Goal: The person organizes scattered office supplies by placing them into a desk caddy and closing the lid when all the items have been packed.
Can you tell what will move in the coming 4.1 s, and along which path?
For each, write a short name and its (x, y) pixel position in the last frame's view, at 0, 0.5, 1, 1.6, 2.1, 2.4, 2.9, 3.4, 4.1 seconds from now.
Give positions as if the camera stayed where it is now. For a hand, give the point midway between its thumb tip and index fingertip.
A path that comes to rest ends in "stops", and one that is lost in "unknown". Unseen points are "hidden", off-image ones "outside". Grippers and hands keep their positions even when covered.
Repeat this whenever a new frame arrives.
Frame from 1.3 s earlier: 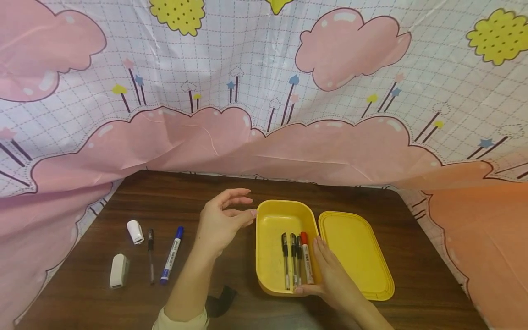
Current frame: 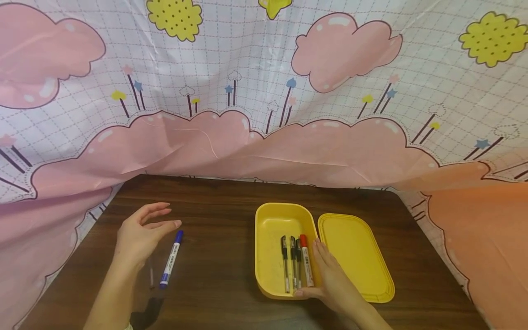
blue-capped white marker: (172, 258) (172, 258) (172, 258) (172, 259) (172, 255) (175, 243) (198, 219) (229, 212) (261, 219)
left hand: (181, 210) (182, 232) (177, 241) (178, 245) (180, 238) (184, 227) (205, 203) (235, 198) (265, 207)

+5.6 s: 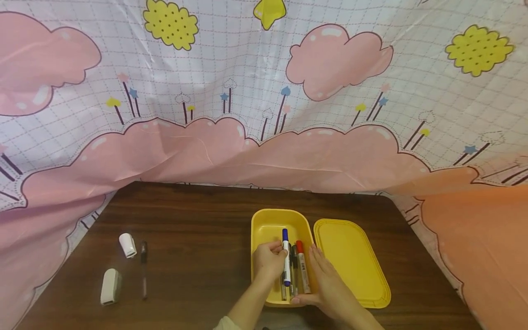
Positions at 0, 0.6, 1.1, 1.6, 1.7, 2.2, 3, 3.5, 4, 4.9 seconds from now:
blue-capped white marker: (286, 258) (293, 271) (299, 270) stops
left hand: (287, 244) (292, 254) (295, 256) (292, 247) (290, 242) (265, 210) (195, 209) (151, 224) (153, 242) (155, 256)

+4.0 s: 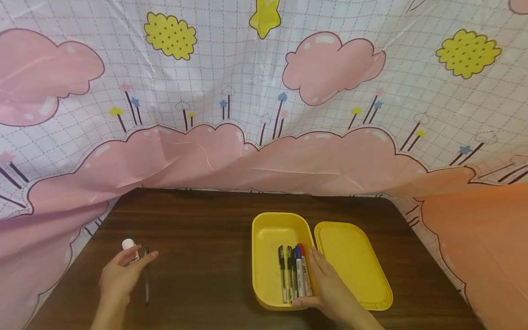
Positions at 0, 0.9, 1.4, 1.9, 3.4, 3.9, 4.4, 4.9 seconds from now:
black gel pen: (147, 275) (147, 274) (151, 271) (156, 267) (191, 230) (222, 227) (263, 244) (281, 256)
left hand: (154, 247) (157, 261) (156, 264) (160, 259) (197, 223) (227, 220) (266, 235) (284, 249)

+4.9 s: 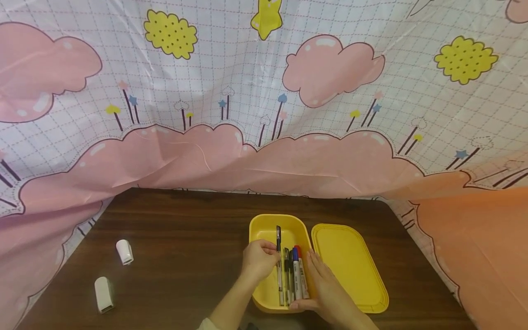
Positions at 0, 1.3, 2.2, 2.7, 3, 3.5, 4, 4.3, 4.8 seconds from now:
black gel pen: (279, 258) (286, 276) stops
left hand: (282, 251) (284, 266) (289, 252) (284, 232) (278, 222) (258, 210) (217, 203) (187, 210) (145, 227)

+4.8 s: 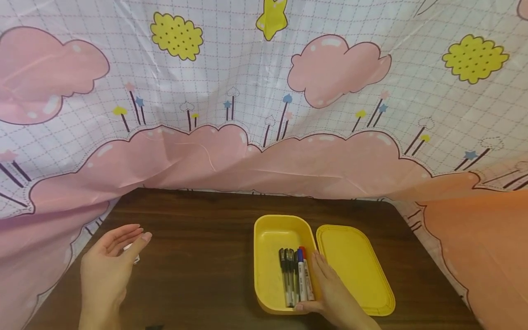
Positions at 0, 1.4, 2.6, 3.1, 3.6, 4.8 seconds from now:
white and grey-green mini stapler: (111, 293) (111, 293) (107, 290) (127, 262) (155, 236) (249, 233)
left hand: (151, 228) (115, 277) (113, 280) (130, 253) (156, 226) (253, 222)

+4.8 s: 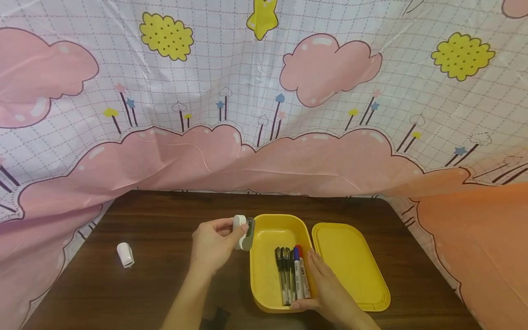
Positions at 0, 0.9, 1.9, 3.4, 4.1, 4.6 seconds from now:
white and grey-green mini stapler: (243, 233) (275, 261) (282, 280) (285, 283) stops
left hand: (247, 221) (280, 255) (286, 275) (288, 267) (264, 243) (228, 221)

